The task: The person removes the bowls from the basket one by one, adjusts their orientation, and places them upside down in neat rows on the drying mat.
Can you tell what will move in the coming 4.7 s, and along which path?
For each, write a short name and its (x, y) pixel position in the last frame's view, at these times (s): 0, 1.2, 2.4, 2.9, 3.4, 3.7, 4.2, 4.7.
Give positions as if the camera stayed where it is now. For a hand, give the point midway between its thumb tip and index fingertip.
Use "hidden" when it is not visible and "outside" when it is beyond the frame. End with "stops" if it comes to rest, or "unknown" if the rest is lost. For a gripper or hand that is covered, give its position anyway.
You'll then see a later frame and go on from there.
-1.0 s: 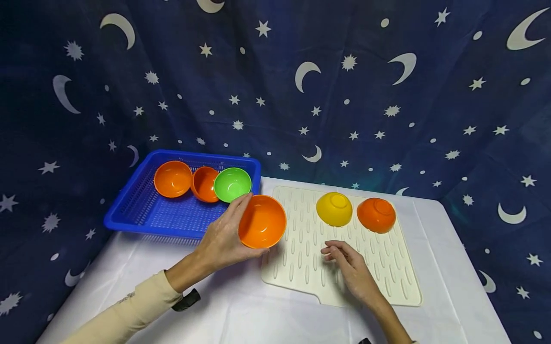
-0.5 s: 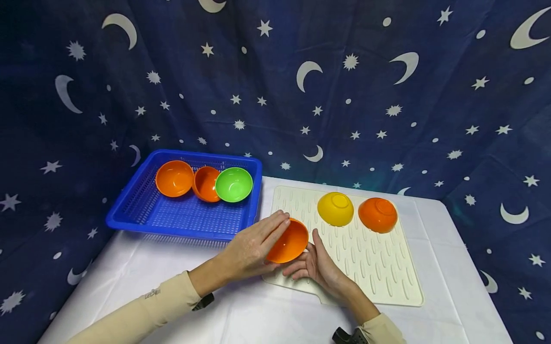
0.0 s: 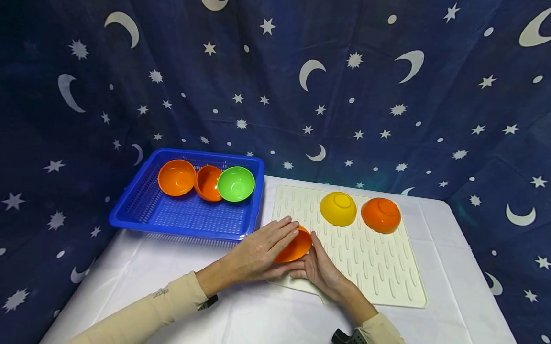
orange plastic bowl: (290, 243) (301, 207) stops
left hand: (295, 251) (295, 211) (295, 211) (296, 214) (301, 229) (297, 240) (287, 246) (282, 251)
right hand: (303, 234) (309, 211) (302, 223) (305, 224) (326, 234) (337, 251) (365, 258) (410, 256)

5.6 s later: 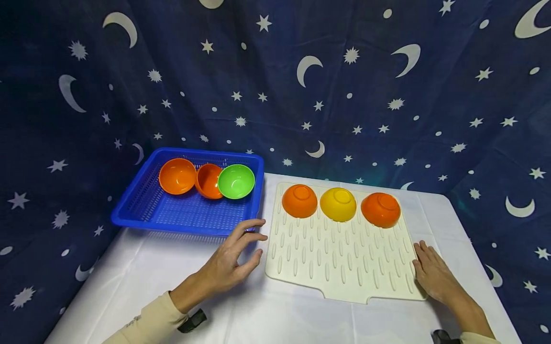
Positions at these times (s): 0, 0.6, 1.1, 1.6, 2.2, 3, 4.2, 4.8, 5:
green plastic bowl: (236, 182) (236, 182) (236, 182) (236, 182) (238, 182) (235, 182) (236, 191) (243, 197) (248, 198)
left hand: (265, 248) (240, 200) (223, 188) (229, 183) (236, 184) (231, 182) (232, 193) (240, 200) (244, 201)

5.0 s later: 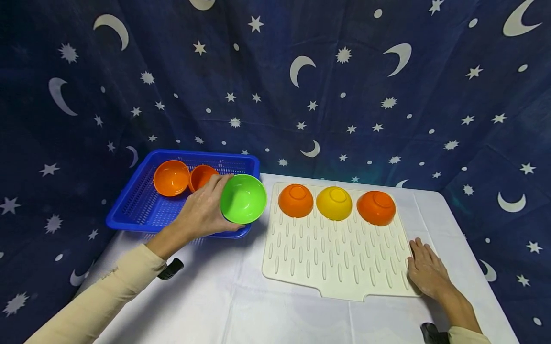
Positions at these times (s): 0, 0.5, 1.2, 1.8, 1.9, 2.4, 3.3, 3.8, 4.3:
green plastic bowl: (243, 199) (258, 204) (283, 217) (310, 240) (312, 241) (328, 249) (363, 240) (371, 243) (379, 245)
left hand: (239, 202) (253, 207) (279, 220) (307, 243) (310, 242) (329, 253) (356, 263) (360, 260) (373, 263)
right hand: (415, 250) (415, 250) (410, 247) (340, 252) (338, 251) (342, 253) (379, 253) (386, 253) (395, 254)

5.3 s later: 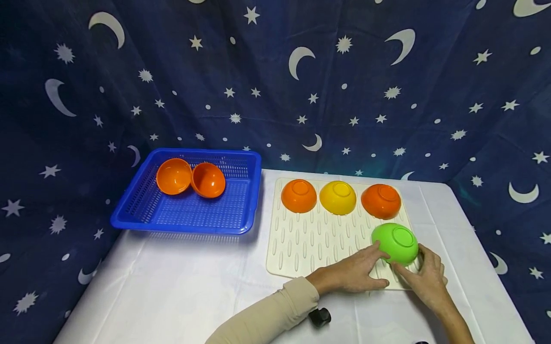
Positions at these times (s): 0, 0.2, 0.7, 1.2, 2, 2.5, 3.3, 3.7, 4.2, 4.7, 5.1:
left hand: (394, 272) (392, 273) (374, 267) (326, 258) (268, 243) (237, 226) (195, 169) (195, 154) (206, 171) (206, 179) (207, 179)
right hand: (411, 255) (411, 254) (434, 250) (430, 268) stops

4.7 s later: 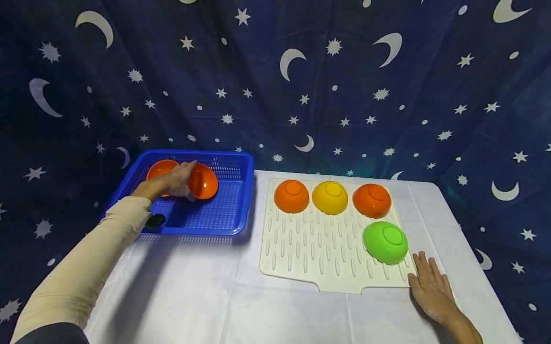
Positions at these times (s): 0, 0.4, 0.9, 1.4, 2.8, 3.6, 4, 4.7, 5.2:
dark orange plastic bowl: (201, 182) (203, 181) (203, 190) (206, 192) (220, 196) (257, 209) (278, 225) (296, 242) (316, 232)
left hand: (197, 180) (198, 180) (199, 188) (202, 191) (216, 201) (254, 217) (273, 230) (291, 249) (305, 252)
right hand: (418, 264) (417, 264) (417, 264) (417, 264) (420, 264) (346, 250) (316, 240) (306, 241) (327, 236)

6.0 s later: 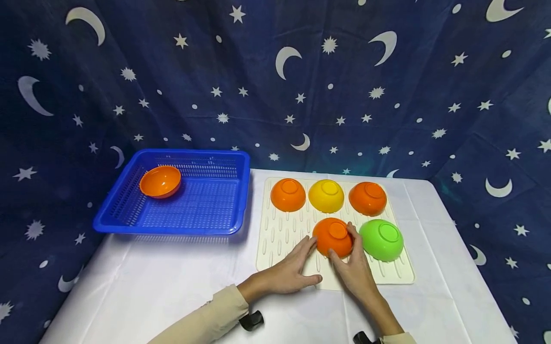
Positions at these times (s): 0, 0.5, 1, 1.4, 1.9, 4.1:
left hand: (321, 257) (321, 259) (313, 269) (290, 276) (260, 276) (163, 177)
right hand: (341, 239) (339, 239) (348, 236) (378, 247) (429, 253) (413, 267)

